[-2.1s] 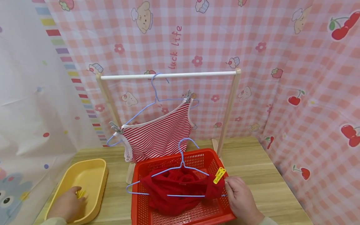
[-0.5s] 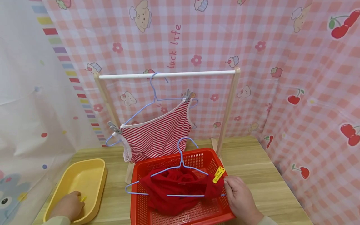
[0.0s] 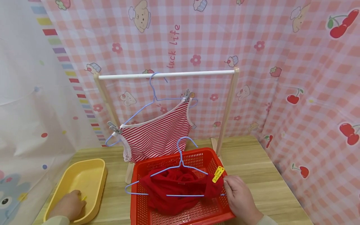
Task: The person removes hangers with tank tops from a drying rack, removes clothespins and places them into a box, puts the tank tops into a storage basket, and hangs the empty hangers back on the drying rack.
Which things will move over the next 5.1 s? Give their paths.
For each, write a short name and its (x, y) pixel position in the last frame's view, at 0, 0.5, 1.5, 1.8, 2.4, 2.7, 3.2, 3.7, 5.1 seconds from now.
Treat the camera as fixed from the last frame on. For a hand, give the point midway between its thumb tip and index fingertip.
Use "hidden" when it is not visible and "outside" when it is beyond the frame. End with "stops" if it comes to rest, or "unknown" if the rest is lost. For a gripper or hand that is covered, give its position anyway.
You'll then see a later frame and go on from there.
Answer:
blue wire hanger: (181, 166) (181, 166) (181, 165) (181, 165) (180, 162) (180, 162) (180, 160) (180, 157) (180, 163)
red tank top: (178, 190) (178, 190) (178, 190) (178, 190) (177, 188) (178, 188) (181, 196) (181, 201) (163, 178)
left hand: (85, 196) (90, 185) (120, 167) (124, 167) (147, 168) (164, 169) (190, 166) (207, 165) (216, 169)

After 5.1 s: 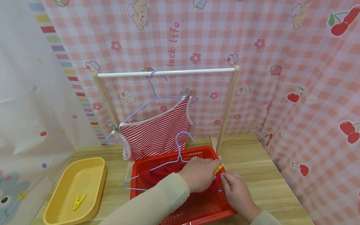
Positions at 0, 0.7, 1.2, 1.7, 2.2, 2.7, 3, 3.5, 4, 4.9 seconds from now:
yellow clothespin: (218, 169) (219, 171) (219, 172) (220, 174) (220, 177) stops

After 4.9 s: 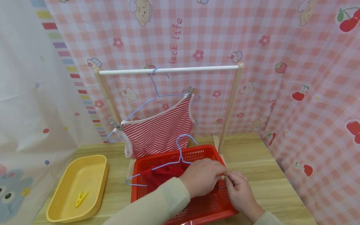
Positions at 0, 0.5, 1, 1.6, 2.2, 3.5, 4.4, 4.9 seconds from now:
yellow clothespin: (223, 176) (223, 176) (224, 174) (223, 173) (219, 171) (187, 171) (150, 164) (129, 163)
red tank top: (164, 175) (164, 175) (164, 175) (164, 174) (163, 173) (182, 194) (180, 186) (179, 187)
left hand: (221, 173) (222, 173) (222, 173) (223, 170) (220, 167) (192, 168) (158, 160) (137, 157)

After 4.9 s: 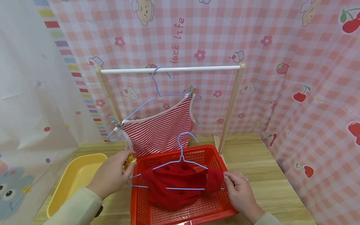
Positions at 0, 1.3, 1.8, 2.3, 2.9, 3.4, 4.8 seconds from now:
yellow clothespin: (129, 162) (94, 170) (90, 180) (91, 186) (91, 194) (91, 196) hidden
left hand: (138, 156) (101, 167) (96, 177) (98, 185) (97, 192) stops

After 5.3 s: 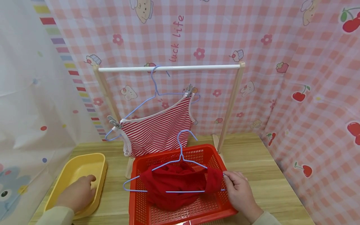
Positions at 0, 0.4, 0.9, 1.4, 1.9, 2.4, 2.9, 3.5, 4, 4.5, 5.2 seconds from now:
blue wire hanger: (182, 161) (182, 161) (182, 161) (181, 161) (182, 160) (182, 161) (182, 160) (183, 161) (184, 162) (186, 160) (195, 157)
left hand: (98, 181) (102, 170) (115, 163) (128, 162) (140, 165) (148, 169) (151, 171) (148, 172) (148, 170) (145, 169) (142, 169)
right hand: (219, 171) (219, 171) (219, 171) (219, 171) (219, 171) (219, 171) (219, 171) (220, 171) (221, 166) (224, 164) (230, 163)

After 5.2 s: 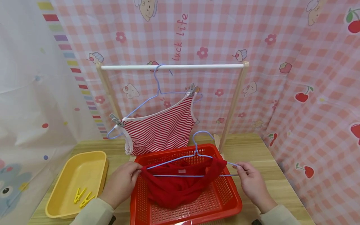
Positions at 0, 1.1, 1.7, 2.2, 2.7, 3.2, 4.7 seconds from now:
blue wire hanger: (196, 156) (197, 157) (199, 156) (198, 156) (194, 157) (187, 157) (177, 156)
left hand: (143, 167) (148, 166) (146, 166) (147, 167) (152, 164) (157, 165) (150, 165)
right hand: (232, 163) (234, 162) (234, 162) (233, 162) (230, 162) (225, 161) (212, 157)

